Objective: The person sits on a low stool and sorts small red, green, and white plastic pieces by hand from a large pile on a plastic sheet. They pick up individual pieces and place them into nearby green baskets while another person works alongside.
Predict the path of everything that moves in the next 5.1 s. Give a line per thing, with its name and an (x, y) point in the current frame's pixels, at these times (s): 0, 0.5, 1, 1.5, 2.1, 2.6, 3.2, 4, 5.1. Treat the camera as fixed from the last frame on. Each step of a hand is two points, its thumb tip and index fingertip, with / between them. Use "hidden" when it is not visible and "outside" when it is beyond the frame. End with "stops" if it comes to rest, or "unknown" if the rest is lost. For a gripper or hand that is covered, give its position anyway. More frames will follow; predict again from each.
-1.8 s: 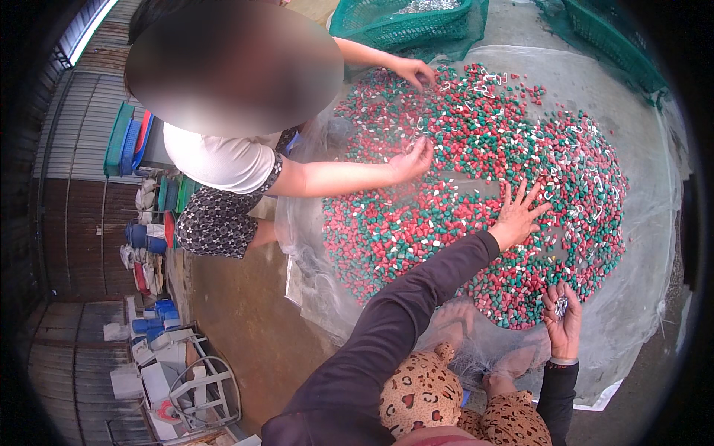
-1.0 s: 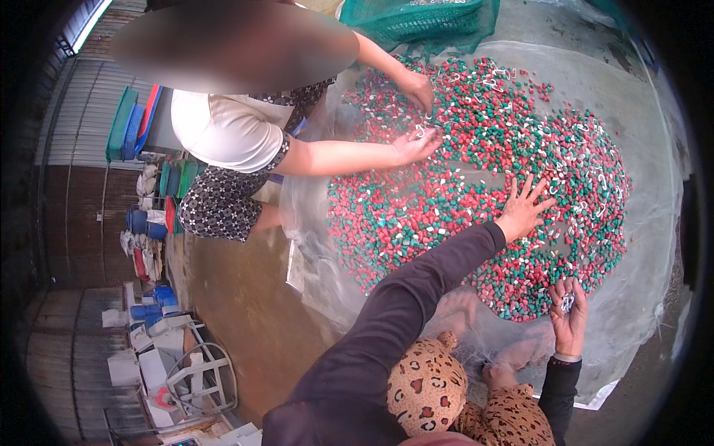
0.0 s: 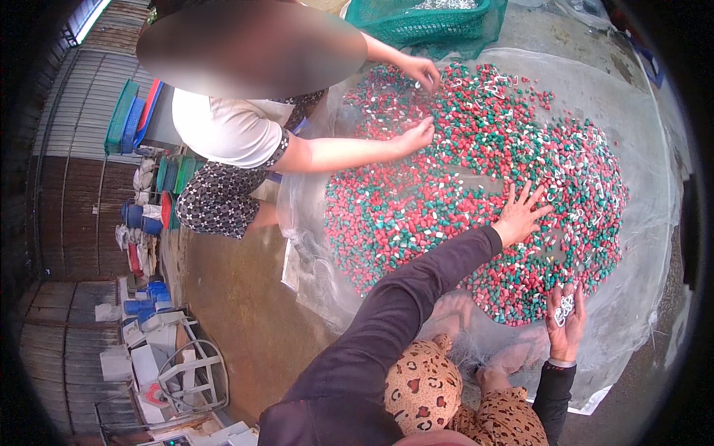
bunch of silver metal hooks: (564, 308) (555, 302) (556, 305) (552, 302) (550, 304) (574, 304) (587, 307) (582, 307) (533, 297)
right hand: (581, 285)/(568, 294) (568, 288)/(557, 272) (570, 289)/(560, 284) (570, 287)/(552, 282) (565, 289)/(551, 281) (589, 293)/(580, 282) (601, 295)/(592, 283) (597, 294)/(588, 282) (548, 285)/(534, 275)

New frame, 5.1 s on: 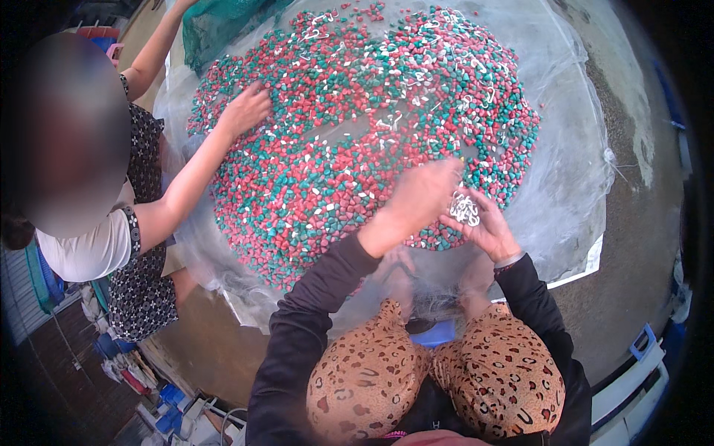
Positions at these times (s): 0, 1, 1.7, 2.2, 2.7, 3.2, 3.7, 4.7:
bunch of silver metal hooks: (464, 209) (489, 209) (502, 216) (491, 199) (483, 208) (486, 201) (486, 205) (485, 218)
silver metal hook: hidden hidden hidden hidden (463, 146) (457, 176) (464, 187) hidden
left hand: (448, 182)/(458, 168) (400, 119)/(394, 112) (394, 127)/(392, 120) (390, 108)/(383, 102) (452, 144)/(455, 138) (452, 160)/(459, 179) (476, 194)/(462, 183) (490, 205)/(497, 198)
right hand: (473, 189)/(452, 187) (491, 186)/(478, 196) (505, 179)/(500, 196) (495, 186)/(481, 168) (481, 185)/(472, 185) (488, 177)/(479, 185) (486, 183)/(481, 184) (482, 206)/(476, 194)

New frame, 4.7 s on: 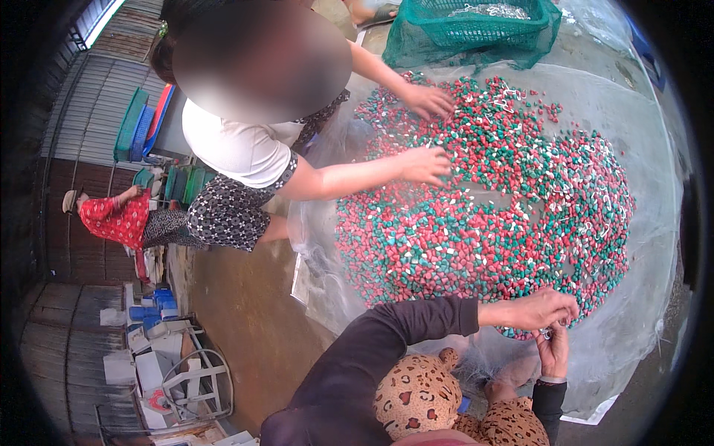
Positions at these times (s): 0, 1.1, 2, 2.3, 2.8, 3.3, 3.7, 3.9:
left hand: (565, 316)/(572, 313) (552, 275)/(560, 272) (449, 27)/(471, 30) (555, 191)/(559, 175) (537, 241)/(553, 232) (530, 235)/(538, 225) (524, 228)/(532, 221) (519, 229)/(528, 225)
right hand: (553, 317)/(554, 305) (575, 304)/(562, 294) (613, 307)/(605, 287) (603, 269)/(627, 249) (554, 265)/(556, 241) (573, 288)/(576, 259) (564, 266)/(571, 240) (552, 269)/(559, 248)

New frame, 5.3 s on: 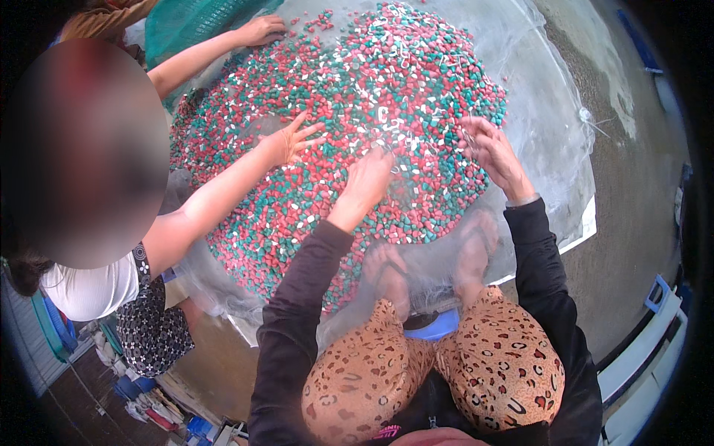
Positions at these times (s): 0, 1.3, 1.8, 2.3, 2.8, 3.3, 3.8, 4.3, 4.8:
handful of silver metal hooks: (469, 139) hidden hidden (446, 148) (457, 146) (469, 145) (483, 144) (471, 149) (459, 154)
small bunch of silver metal hooks: hidden hidden (336, 173) hidden hidden hidden (338, 145) (341, 137) (343, 131)
left hand: (395, 174)/(390, 162) (374, 202)/(368, 193) (336, 149)/(340, 166) (378, 150)/(375, 147) (374, 149)/(372, 145) (380, 146)/(376, 134) (333, 128)/(338, 131) (383, 128)/(377, 123) (352, 122)/(350, 121)
right hand: (471, 137)/(462, 122) (419, 147)/(420, 136) (414, 143)/(417, 137) (451, 145)/(459, 157) (406, 116)/(400, 119) (407, 160)/(412, 161) (478, 120)/(480, 136) (413, 159)/(407, 149) (464, 132)/(447, 141)

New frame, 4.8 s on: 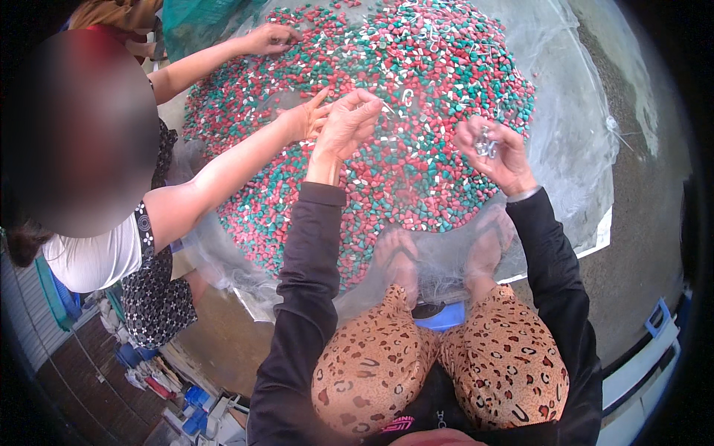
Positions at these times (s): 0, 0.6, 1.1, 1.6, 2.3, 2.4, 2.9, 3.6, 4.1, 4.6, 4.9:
handful of silver metal hooks: (485, 145) (473, 132) (465, 124) (466, 141) (467, 164) (447, 126) outside hidden hidden hidden hidden
small bunch of silver metal hooks: (366, 109) (359, 123) (352, 135) hidden hidden hidden hidden hidden hidden hidden hidden
left hand: (376, 102)/(374, 100) (405, 121)/(394, 119) (356, 111)/(363, 114) (420, 118)/(420, 115) (454, 157)/(452, 146) (461, 160)/(463, 145) (350, 152)/(349, 138) (389, 74)/(382, 40) (404, 113)/(416, 73) (387, 156)/(390, 142) (366, 152)/(361, 152)
right hand: (492, 123)/(474, 130) (413, 95)/(407, 84) (442, 127)/(449, 131) (537, 125)/(514, 116) (464, 131)/(439, 132) (463, 131)/(442, 129) outside (506, 130)/(514, 87) (467, 128)/(460, 92) (458, 159)/(455, 148) (461, 148)/(443, 119)

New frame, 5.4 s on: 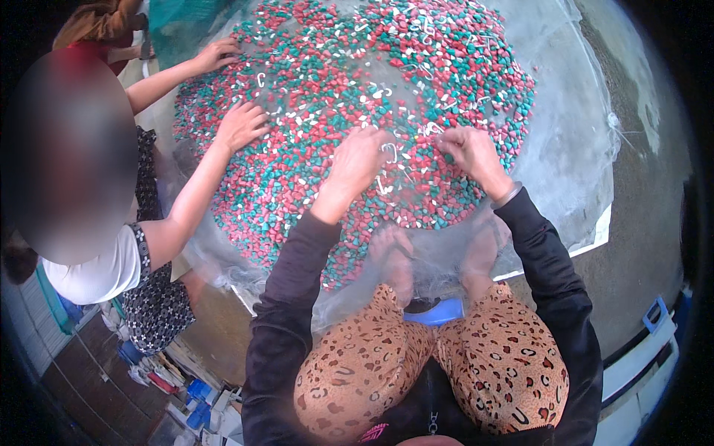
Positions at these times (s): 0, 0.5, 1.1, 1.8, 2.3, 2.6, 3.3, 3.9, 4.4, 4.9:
few silver metal hooks: (435, 130) (461, 153) hidden hidden (409, 152) (409, 150) (410, 169) (411, 188) (462, 166) hidden
silver metal hook: hidden hidden hidden hidden (391, 153) (396, 160) (400, 179) (400, 191) (356, 198) (343, 168)
left hand: (388, 155)/(388, 140) (381, 161)/(365, 168) (395, 149)/(375, 146) (370, 136)/(366, 145) (388, 141)/(385, 153) (390, 152)/(388, 168) (390, 181)/(384, 192) (393, 187)/(396, 194) (367, 179)/(363, 189) (346, 175)/(346, 174)
right hand: (442, 145)/(439, 138) (462, 148)/(455, 140) (425, 163)/(424, 141) (439, 167)/(435, 152) (408, 155)/(405, 160) (412, 158)/(412, 155) (417, 185)/(409, 175) (418, 179)/(409, 204) (469, 149)/(440, 153) (417, 175)/(421, 178)

